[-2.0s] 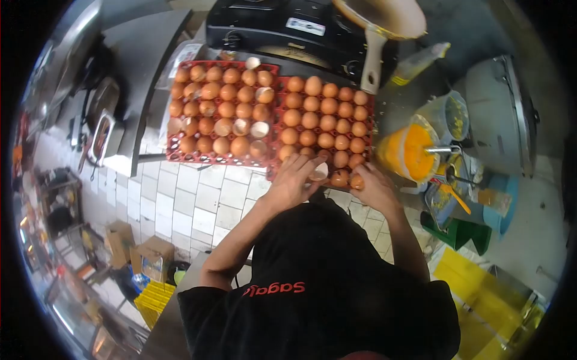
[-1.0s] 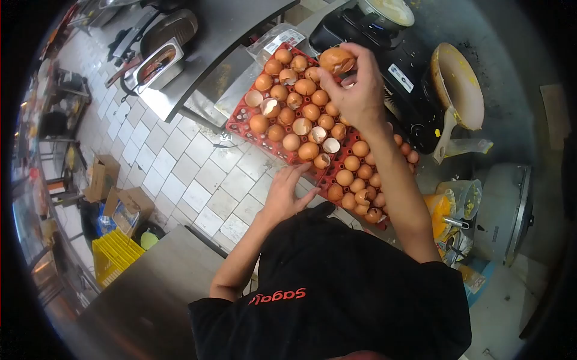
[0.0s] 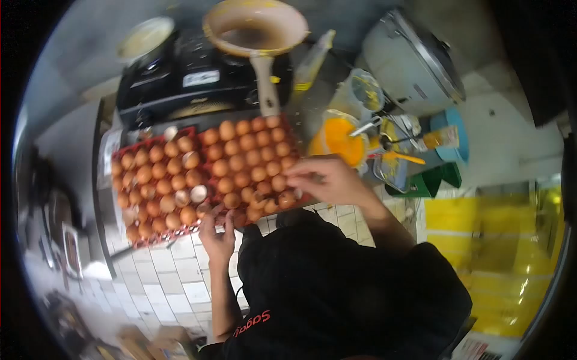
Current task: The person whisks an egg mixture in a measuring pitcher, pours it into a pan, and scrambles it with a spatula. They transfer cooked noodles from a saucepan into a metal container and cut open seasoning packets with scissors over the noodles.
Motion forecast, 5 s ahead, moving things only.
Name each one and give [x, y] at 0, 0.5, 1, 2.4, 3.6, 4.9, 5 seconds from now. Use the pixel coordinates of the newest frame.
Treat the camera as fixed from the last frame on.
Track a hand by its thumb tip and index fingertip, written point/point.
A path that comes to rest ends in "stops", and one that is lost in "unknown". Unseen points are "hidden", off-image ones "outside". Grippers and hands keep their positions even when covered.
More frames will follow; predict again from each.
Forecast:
black-handled metal spoon: [401, 139] [400, 140] [402, 144] [403, 141] [383, 157] [415, 152] [407, 147]
left hand: [231, 215]/[222, 207] [348, 177]/[342, 173] [391, 152]/[386, 126] [391, 152]/[374, 136] [381, 203]/[372, 182] [385, 205]/[377, 190] [385, 202]/[375, 188]
right hand: [295, 182]/[290, 175] [401, 137]/[400, 134] [402, 141]/[404, 134] [412, 134]/[406, 135] [387, 164]/[388, 159] [416, 153]/[415, 149] [404, 148]/[403, 144]

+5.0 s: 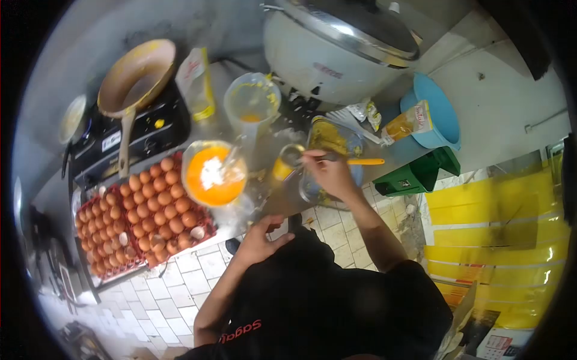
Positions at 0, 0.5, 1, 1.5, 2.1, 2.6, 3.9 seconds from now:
foil seasoning packet: [370, 114] [370, 110] [414, 121] [257, 196] [250, 177] [254, 170] [261, 170]
left hand: [286, 239]/[276, 220] [322, 214]/[304, 200] [357, 210]/[348, 187] [260, 211]/[264, 198] [229, 193]/[250, 191] [228, 188]/[251, 184] [238, 191]/[256, 184]
right hand: [305, 162]/[306, 155] [366, 111]/[370, 112] [427, 116]/[422, 114] [245, 183]/[256, 184] [220, 161]/[232, 166] [224, 157]/[233, 161] [225, 157]/[236, 159]

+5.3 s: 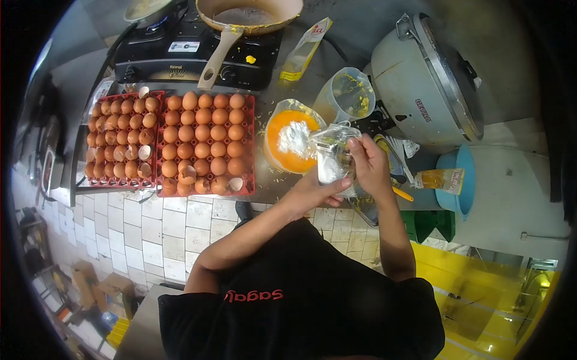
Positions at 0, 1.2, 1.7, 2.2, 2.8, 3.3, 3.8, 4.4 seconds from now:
black-handled metal spoon: hidden [389, 173] [381, 167] [376, 178] [386, 191] [347, 191] [380, 172] hidden
small yellow tin can: hidden [381, 162] [371, 163] [366, 161] [348, 160] stops
foil seasoning packet: [334, 157] [405, 154] stops
left hand: [348, 179]/[340, 169] [333, 195]/[323, 189] [363, 187]/[360, 151] [361, 174]/[359, 151] [340, 230]/[343, 203] [305, 208]/[298, 188] [316, 192]/[306, 191] [306, 195]/[292, 196]
right hand: [352, 143]/[351, 148] [413, 184]/[413, 170] [383, 165]/[381, 167] [387, 181]/[381, 179] [401, 215]/[401, 207] [347, 213]/[350, 204] [389, 181]/[392, 174] [332, 128]/[338, 128]

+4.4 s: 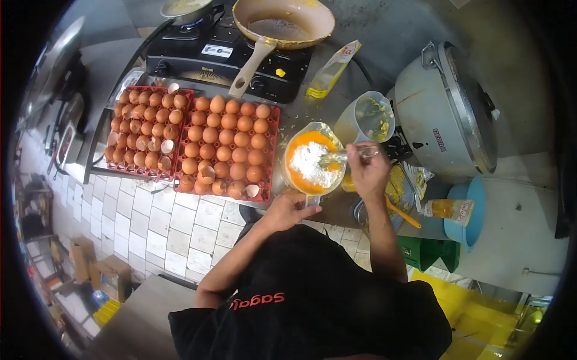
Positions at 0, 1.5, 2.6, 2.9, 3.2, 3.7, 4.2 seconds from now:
measuring pitcher full of egg mixture: [314, 161] [302, 168] [306, 168] [313, 170] [315, 172] [322, 177] [324, 177]
metal whisk: [342, 157] [325, 156] [326, 165] [350, 152] [344, 166] [359, 151] [350, 158]
left hand: [318, 210]/[304, 209] [310, 208]/[306, 193] [314, 212]/[305, 204] [315, 215]/[310, 206] [316, 213]/[307, 205] [320, 211]/[310, 206] [317, 207]/[307, 198]
right hand: [350, 149]/[356, 151] [333, 133]/[337, 138] [330, 141]/[337, 145] [343, 139]/[349, 143] [357, 142]/[358, 145] [350, 139]/[352, 135] [350, 136]/[353, 138]

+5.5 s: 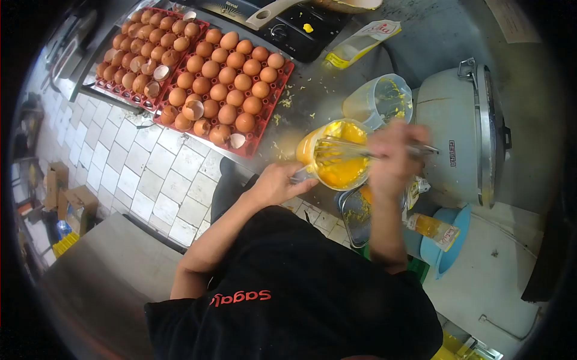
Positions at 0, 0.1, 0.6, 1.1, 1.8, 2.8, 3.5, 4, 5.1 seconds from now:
metal whisk: [370, 150] [338, 141] [359, 143] [355, 140] [383, 149] [368, 153] [384, 161] [382, 155] [421, 158]
right hand: [398, 123]/[400, 133] [338, 122]/[342, 134] [367, 127]/[370, 120] [369, 127]/[373, 127] [346, 145]/[348, 151] [378, 138]/[377, 143] [390, 140]/[399, 145] [375, 140]/[379, 141] [487, 153]/[471, 169]

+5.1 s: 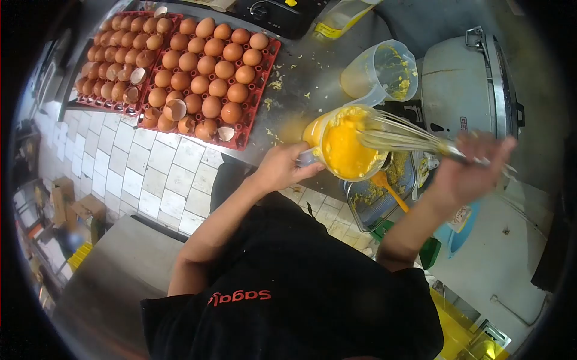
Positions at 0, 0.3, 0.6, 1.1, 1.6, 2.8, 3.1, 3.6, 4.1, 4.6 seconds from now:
metal whisk: [433, 145] [363, 129] [360, 131] [357, 132] [374, 137] [368, 135] [381, 132] [372, 136] [370, 134] [391, 136]
right hand: [510, 143]/[491, 160] [372, 100]/[373, 117] [343, 113]/[353, 128] [360, 109]/[365, 133] [368, 118]/[376, 129] [382, 108]/[385, 127] [399, 106]/[399, 120] [353, 121]/[360, 131] [402, 109]/[402, 121] [395, 120]/[398, 128]

